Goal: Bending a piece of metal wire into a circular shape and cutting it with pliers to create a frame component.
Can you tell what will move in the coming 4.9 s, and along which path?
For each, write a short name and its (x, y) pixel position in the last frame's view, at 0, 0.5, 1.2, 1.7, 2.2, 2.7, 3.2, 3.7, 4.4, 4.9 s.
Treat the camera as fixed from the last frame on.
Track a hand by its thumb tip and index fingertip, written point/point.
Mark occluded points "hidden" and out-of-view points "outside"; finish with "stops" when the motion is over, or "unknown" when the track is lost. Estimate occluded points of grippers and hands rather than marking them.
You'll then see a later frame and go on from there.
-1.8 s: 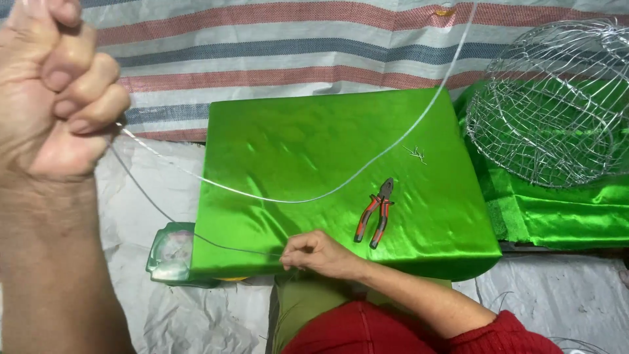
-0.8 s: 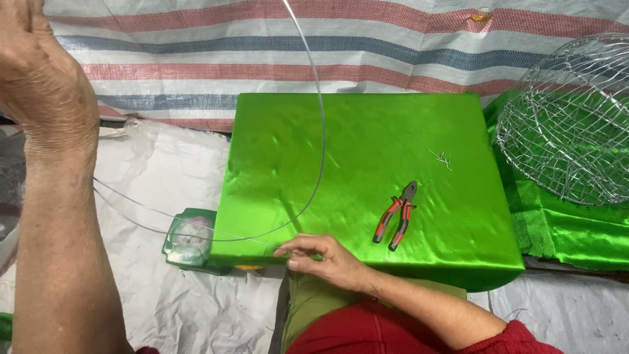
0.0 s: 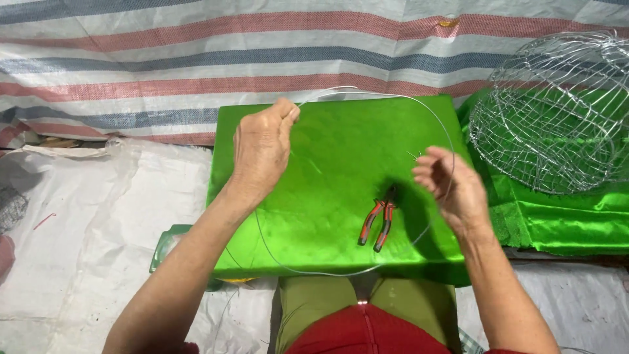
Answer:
silver metal wire: (344, 90) (378, 141) (374, 145) (363, 154) (362, 159) (356, 155) (330, 64) (322, 62) (345, 107) (357, 108)
left hand: (289, 112)/(294, 128) (352, 154)/(355, 166) (359, 159)/(358, 156) (345, 166)/(350, 168) (349, 168)/(347, 170) (347, 153)/(355, 166) (288, 100)/(303, 103) (281, 101)/(295, 100) (286, 148)/(292, 135) (309, 186)/(300, 165)
right hand: (447, 159)/(431, 150) (400, 136)/(396, 135) (395, 146)/(395, 146) (382, 153)/(382, 152) (376, 157)/(378, 167) (364, 148)/(378, 156) (311, 189)/(312, 170) (272, 210)/(275, 206) (305, 164)/(303, 166) (314, 142)/(311, 145)

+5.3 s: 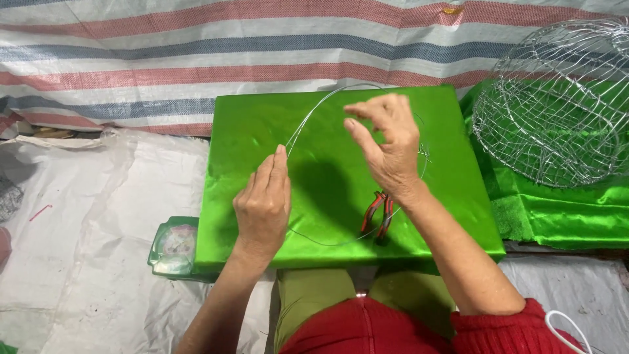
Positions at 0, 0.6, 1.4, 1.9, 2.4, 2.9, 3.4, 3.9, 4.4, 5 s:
silver metal wire: (324, 98) (321, 127) (313, 146) (318, 155) (325, 160) (331, 143) (350, 127) (358, 144) (361, 141) (360, 100)
left hand: (282, 166)/(284, 147) (280, 160)/(284, 161) (284, 163)/(294, 170) (306, 165)/(316, 170) (313, 167)/(322, 180) (303, 158)/(308, 159) (310, 150)/(317, 161) (338, 158)/(337, 179) (347, 146)/(348, 156) (290, 152)/(299, 167)
right hand: (344, 118)/(343, 109) (354, 113)/(352, 113) (339, 139)/(333, 137) (345, 146)/(328, 141) (347, 147)/(331, 143) (361, 137)/(354, 133) (390, 122)/(392, 131) (399, 139)/(374, 130) (387, 135)/(372, 133) (437, 104)/(429, 110)

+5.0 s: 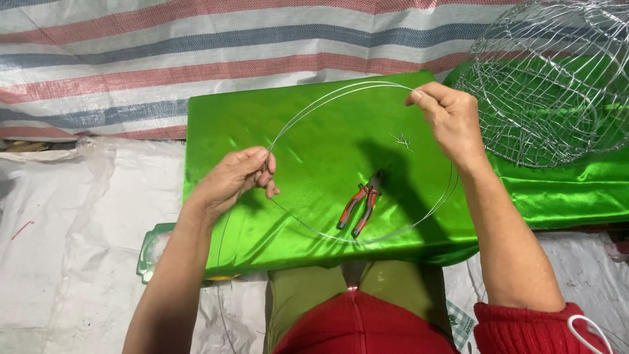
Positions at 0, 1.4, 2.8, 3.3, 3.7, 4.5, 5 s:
silver metal wire: (334, 93) (374, 141) (363, 140) (343, 120) (342, 124) (339, 127) (340, 135)
left hand: (266, 152)/(277, 167) (313, 143)/(324, 165) (328, 142)/(330, 155) (282, 158)/(292, 166) (277, 160)/(284, 166) (281, 161)/(292, 168) (290, 163)/(302, 171)
right hand: (413, 93)/(405, 99) (442, 169)/(437, 156) (403, 140)/(399, 154) (412, 139)/(409, 149) (409, 151)/(403, 141) (402, 147)/(395, 143) (386, 142)/(381, 137)

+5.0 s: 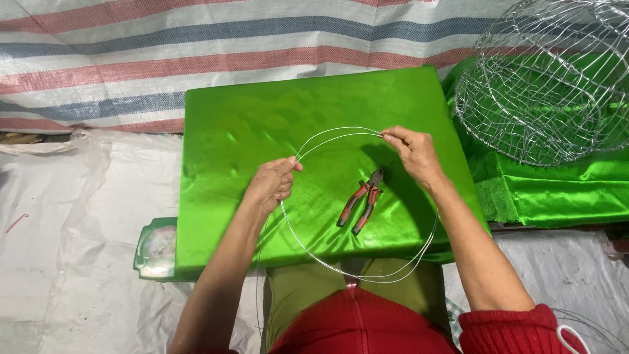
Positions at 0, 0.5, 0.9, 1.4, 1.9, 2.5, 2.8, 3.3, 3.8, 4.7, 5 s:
silver metal wire: (341, 132) (342, 138) (336, 141) (339, 165) (337, 171) (336, 171) (334, 167) (324, 146) (331, 86) stops
left hand: (290, 160)/(301, 168) (276, 175)/(295, 181) (275, 172)/(289, 175) (301, 181)/(309, 187) (301, 177)/(313, 179) (292, 200)/(311, 204) (287, 208)/(303, 216) (283, 173)/(295, 177) (241, 161)/(254, 158) (254, 166)/(266, 165) (257, 165)/(265, 170)
right hand: (387, 139)/(382, 134) (391, 143)/(386, 138) (387, 150)/(380, 146) (375, 167)/(367, 159) (372, 169)/(367, 169) (377, 159)/(375, 158) (375, 156)/(373, 155) (365, 143)/(358, 140) (419, 137)/(401, 154) (425, 141)/(429, 163) (424, 141)/(427, 161)

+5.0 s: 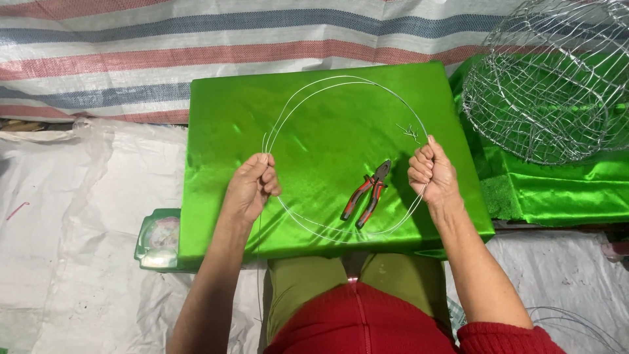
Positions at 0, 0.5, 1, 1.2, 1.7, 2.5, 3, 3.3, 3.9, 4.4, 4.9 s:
silver metal wire: (342, 80) (339, 109) (319, 165) (324, 171) (326, 175) (334, 172) (336, 172) (332, 176) (345, 169) (351, 168) (356, 169)
left hand: (263, 157)/(271, 162) (265, 159)/(273, 166) (311, 171)/(318, 180) (315, 174)/(322, 184) (305, 180)/(322, 182) (315, 193)/(324, 194) (317, 194)/(327, 194) (316, 195)/(326, 195) (311, 197)/(322, 197) (310, 204)/(323, 201) (316, 208)/(328, 204)
right hand: (430, 138)/(433, 158) (424, 135)/(420, 130) (324, 168)/(314, 155) (328, 172)/(326, 165) (335, 168)/(338, 168) (348, 163)/(352, 170) (348, 159)/(355, 166) (348, 163)/(354, 166) (351, 177)/(357, 182) (349, 176)/(343, 171) (350, 174)/(339, 177)

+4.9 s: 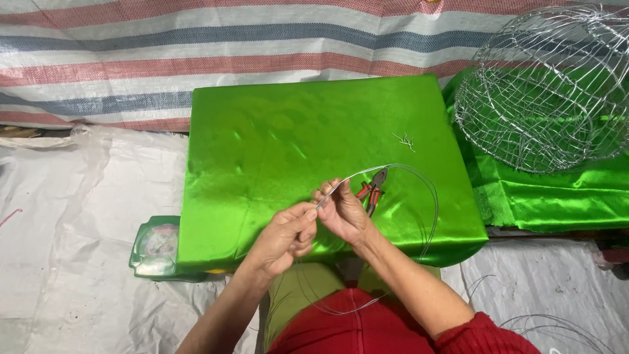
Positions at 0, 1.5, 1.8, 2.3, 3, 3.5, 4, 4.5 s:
silver metal wire: (352, 175) (353, 177) (362, 180) (354, 175) (318, 149) (320, 161) (307, 136) (287, 180)
left hand: (313, 213)/(325, 209) (309, 219)/(321, 216) (310, 221)/(323, 218) (305, 213)/(318, 210) (294, 165)/(303, 168) (295, 175)/(310, 179) (270, 158)/(278, 165) (89, 115)/(98, 125)
right hand: (347, 180)/(336, 184) (339, 185)/(338, 180) (345, 188)/(344, 181) (339, 180)/(344, 172) (332, 136)/(334, 143) (332, 148)/(345, 154) (344, 137)/(341, 116) (351, 204)/(360, 184)

